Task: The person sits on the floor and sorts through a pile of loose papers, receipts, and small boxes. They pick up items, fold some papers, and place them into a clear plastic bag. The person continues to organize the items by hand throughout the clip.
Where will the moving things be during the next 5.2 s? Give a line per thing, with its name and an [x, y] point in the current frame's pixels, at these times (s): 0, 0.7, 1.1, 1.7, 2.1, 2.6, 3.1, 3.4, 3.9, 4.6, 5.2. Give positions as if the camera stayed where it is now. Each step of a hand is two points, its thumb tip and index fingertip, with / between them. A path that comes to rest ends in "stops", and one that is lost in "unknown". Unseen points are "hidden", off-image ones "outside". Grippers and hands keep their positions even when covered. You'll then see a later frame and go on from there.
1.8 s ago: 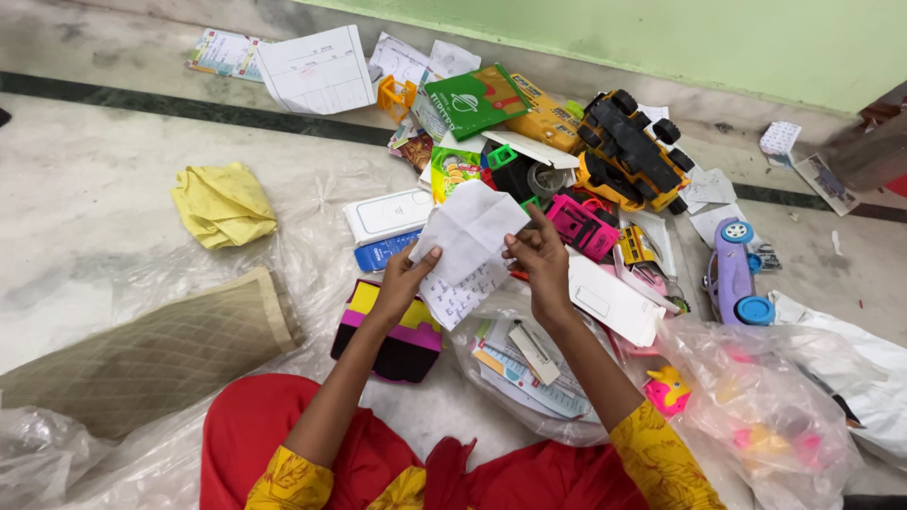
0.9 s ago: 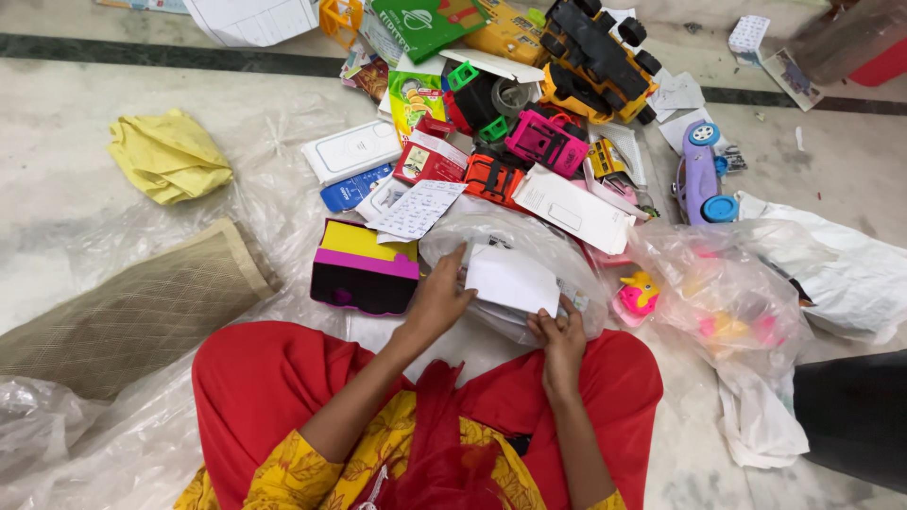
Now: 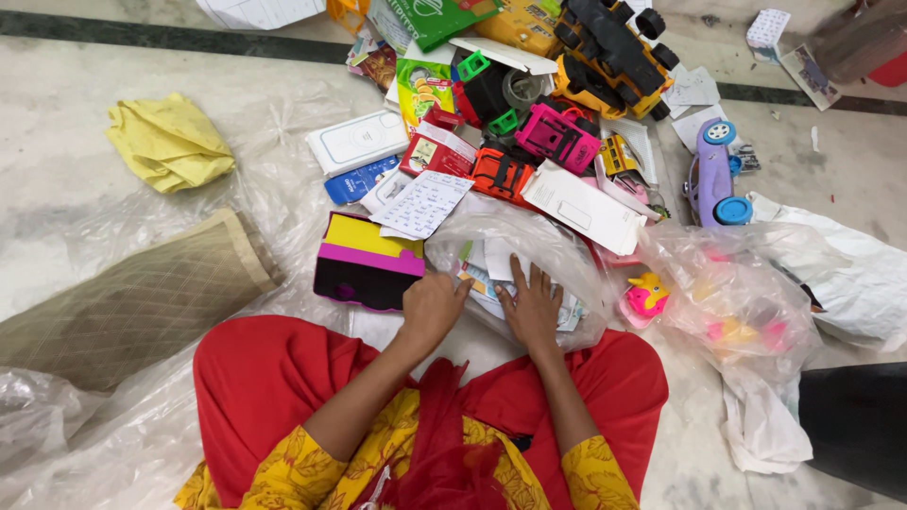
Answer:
folded white paper: [510, 261] [543, 254] [543, 254] [543, 254] [543, 254] [543, 254] hidden hidden hidden hidden hidden
handwritten paper note: [422, 204] [422, 204] [405, 196] [422, 203] [467, 237] [482, 280] [531, 263] [535, 262] [521, 267] [533, 259] [524, 261]
clear plastic bag of papers: [519, 276] [536, 269] stops
left hand: [472, 283]/[448, 288] [438, 237]/[431, 233] [428, 251]/[415, 217] [381, 215]/[384, 195] [396, 229]/[402, 211] [442, 235]/[451, 227] [482, 280]/[483, 257] [505, 289]/[507, 275] [496, 300]/[507, 267] [486, 280]/[491, 260] [419, 200]/[423, 191]
right hand: [496, 288]/[515, 255] [498, 294]/[493, 274] [444, 329]/[432, 318] [468, 325]/[465, 308] [477, 336]/[492, 315] [530, 322]/[534, 297] [562, 318]/[568, 301] [543, 318]/[565, 296] [499, 309]/[516, 266] [507, 307]/[505, 288] [531, 199]/[525, 185]

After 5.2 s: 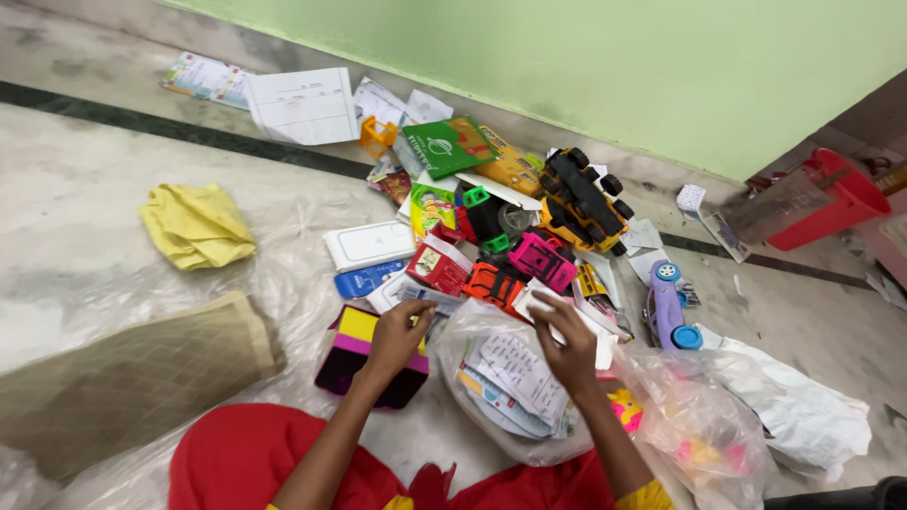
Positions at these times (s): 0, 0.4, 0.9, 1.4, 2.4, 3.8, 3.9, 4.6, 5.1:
large white printed form: [302, 106] [302, 106] [302, 106] [302, 106] [387, 272] [546, 428] [543, 415] [546, 405] [539, 390]
left hand: [432, 312]/[434, 304] [401, 283]/[398, 281] [277, 214]/[276, 215] [265, 170]/[244, 161] [335, 284]/[336, 265] [488, 409]/[488, 367] [483, 388]/[476, 341] [461, 382]/[443, 367] [477, 387]/[474, 382]
right hand: [535, 322]/[531, 309] [503, 288]/[495, 277] [393, 231]/[391, 224] [331, 149]/[350, 128] [464, 290]/[463, 280] [567, 453]/[585, 422] [563, 431]/[579, 405] [481, 435]/[498, 387] [497, 379]/[514, 350]

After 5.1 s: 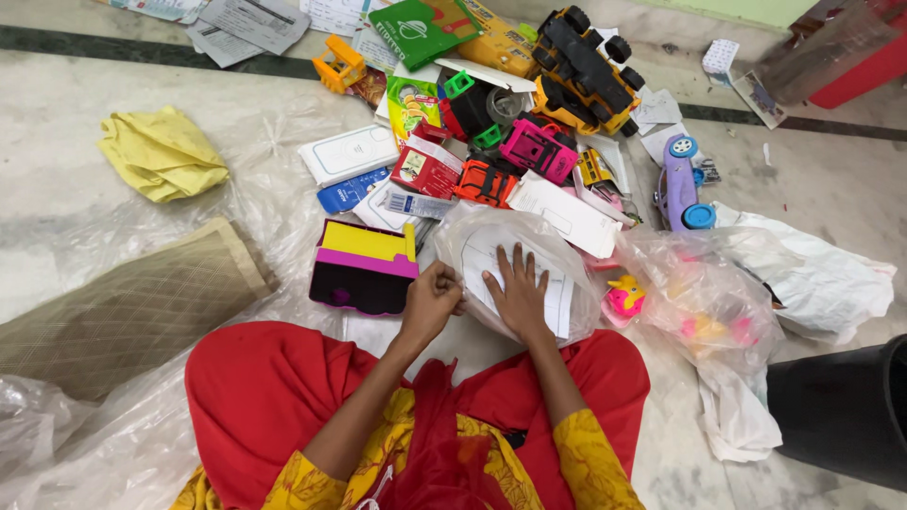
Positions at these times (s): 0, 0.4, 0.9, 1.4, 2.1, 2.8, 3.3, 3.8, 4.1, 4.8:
large white printed form: [517, 283] [511, 282] [514, 283] [511, 280] [511, 273] outside stops
clear plastic bag of papers: [513, 276] [514, 277] [514, 279] [516, 279] [521, 271] [517, 273] [535, 254] [495, 172] [387, 148] [185, 147]
rolled beige mat: [135, 312] [135, 312] [135, 312] [135, 312] [135, 312] [135, 312] [135, 312] [135, 312] [135, 312] [116, 484]
large clear plastic sheet: [269, 220] [269, 220] [269, 220] [269, 220] [269, 220] [269, 220] [269, 220] [269, 220] [269, 220] [197, 324]
left hand: [459, 285]/[457, 281] [457, 288]/[446, 307] [462, 300]/[458, 320] [469, 300]/[468, 322] [438, 266]/[420, 266] [452, 265]/[420, 238] [412, 231]/[418, 215] [237, 186]/[248, 153] [135, 229]/[129, 224] [58, 444]/[67, 445]
right hand: [485, 277]/[502, 248] [475, 263]/[492, 229] [456, 270]/[469, 235] [483, 317]/[492, 268] [475, 294]/[465, 253] [571, 292]/[611, 261] [644, 276]/[648, 254] [634, 153]/[648, 104] [423, 40]/outside [166, 40]/outside

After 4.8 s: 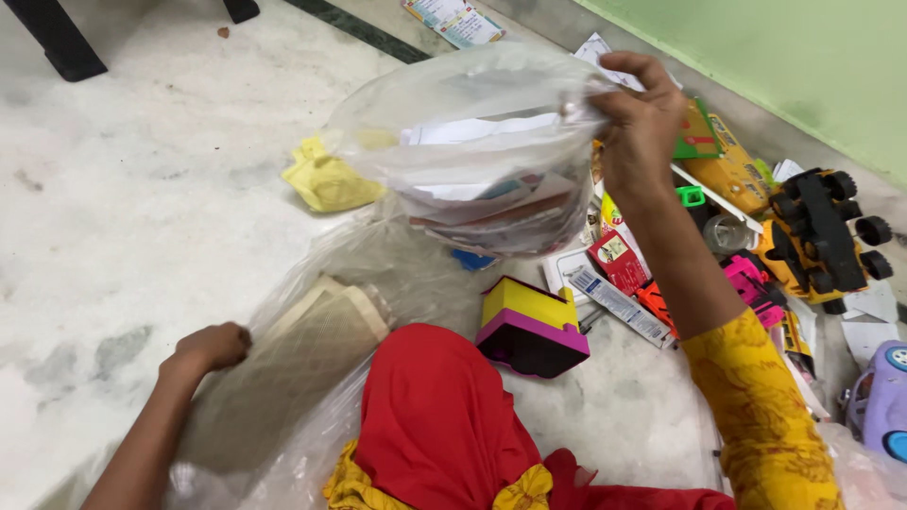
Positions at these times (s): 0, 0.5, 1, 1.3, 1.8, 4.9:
clear plastic bag of papers: [475, 153] [477, 102] [455, 92] [449, 102] [430, 126] [524, 171]
rolled beige mat: [262, 390] [326, 327] stops
large clear plastic sheet: [361, 283] [404, 271] [404, 271] [404, 271] [404, 271] [743, 245]
left hand: [248, 334]/[248, 337] [360, 96]/[360, 109] [395, 35]/[356, 41] [385, 68]/[367, 51] [376, 127]/[354, 118] [803, 66]/[772, 77]
right hand: [599, 97]/[608, 58] [555, 49]/[560, 12] [538, 77]/[535, 44] [531, 122]/[536, 127] [529, 141]/[514, 156] outside

